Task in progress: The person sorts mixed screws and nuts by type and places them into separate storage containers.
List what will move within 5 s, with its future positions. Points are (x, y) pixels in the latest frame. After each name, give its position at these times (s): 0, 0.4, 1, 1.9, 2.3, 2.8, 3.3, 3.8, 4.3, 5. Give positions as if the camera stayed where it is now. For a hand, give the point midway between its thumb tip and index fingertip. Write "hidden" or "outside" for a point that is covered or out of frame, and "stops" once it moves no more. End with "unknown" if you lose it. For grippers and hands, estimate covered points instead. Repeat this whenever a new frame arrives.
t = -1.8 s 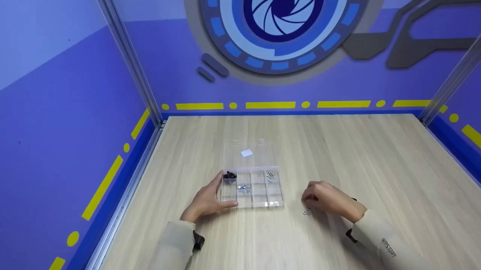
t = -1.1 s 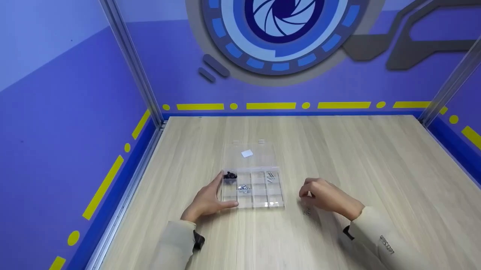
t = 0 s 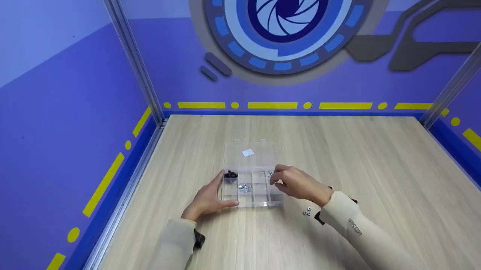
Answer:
small silver nut: (273, 184) (264, 178) (259, 173) hidden hidden hidden (255, 176) stops
right hand: (276, 187) (268, 181) (261, 176) (259, 177) (259, 177) (259, 177) (268, 178) (285, 189) (303, 200) (312, 210)

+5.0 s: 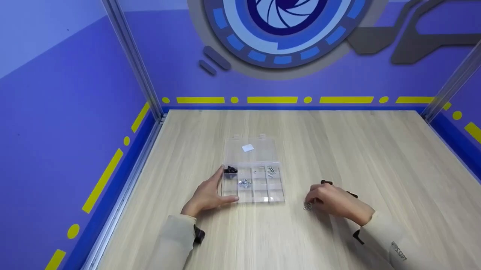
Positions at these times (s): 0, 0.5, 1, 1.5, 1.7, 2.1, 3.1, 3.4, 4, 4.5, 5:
small silver nut: hidden hidden hidden (305, 200) (305, 198) (301, 192) (272, 168) (263, 166) (258, 165) hidden hidden
right hand: (312, 205) (309, 207) (310, 207) (309, 205) (308, 203) (304, 197) (273, 172) (266, 169) (261, 167) (259, 171) (261, 172)

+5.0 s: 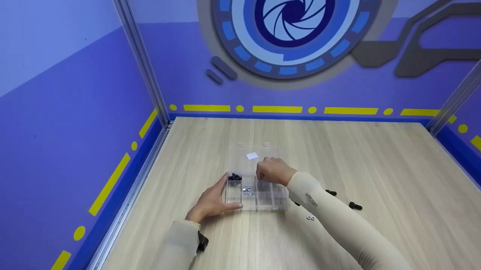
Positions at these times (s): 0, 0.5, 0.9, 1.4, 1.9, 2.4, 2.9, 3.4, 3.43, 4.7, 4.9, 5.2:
right hand: (265, 181) (263, 181) (262, 181) (263, 181) (266, 181) (266, 180) (277, 181) (298, 201) (299, 202) (313, 220) stops

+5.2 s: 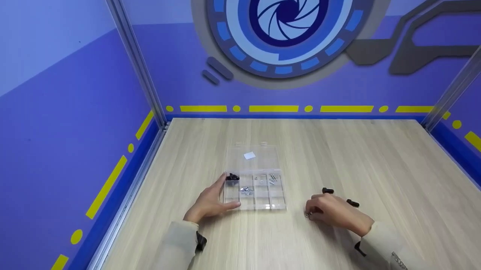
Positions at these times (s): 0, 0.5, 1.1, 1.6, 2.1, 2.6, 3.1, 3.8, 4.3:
small silver nut: hidden hidden hidden hidden (307, 206) (299, 200) (289, 193) (276, 182) (270, 177)
right hand: (311, 219) (311, 218) (314, 217) (313, 217) (313, 209) (304, 205) (293, 197) (280, 185) (273, 181)

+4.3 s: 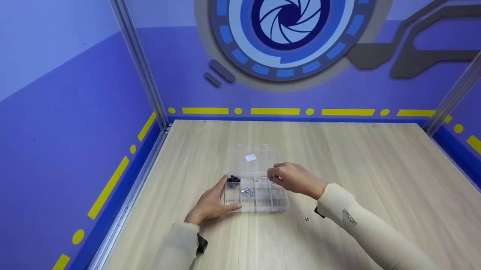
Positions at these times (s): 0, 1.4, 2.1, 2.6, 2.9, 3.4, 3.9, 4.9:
small silver nut: (271, 179) (260, 178) hidden hidden hidden hidden hidden hidden
right hand: (274, 183) (269, 180) (268, 184) (268, 184) (268, 184) (269, 185) (268, 179) (298, 207)

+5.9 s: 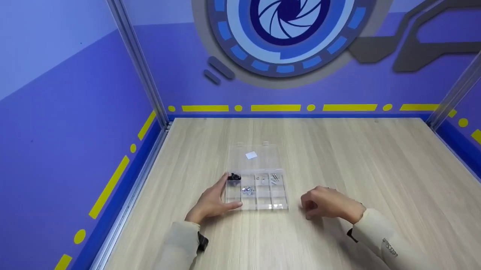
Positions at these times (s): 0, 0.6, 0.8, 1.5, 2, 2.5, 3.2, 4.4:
small silver nut: hidden hidden hidden (304, 208) (299, 208) (292, 197) (276, 185) (263, 173)
right hand: (312, 216) (317, 214) (316, 214) (315, 215) (304, 211) (296, 200) (280, 188) (266, 177)

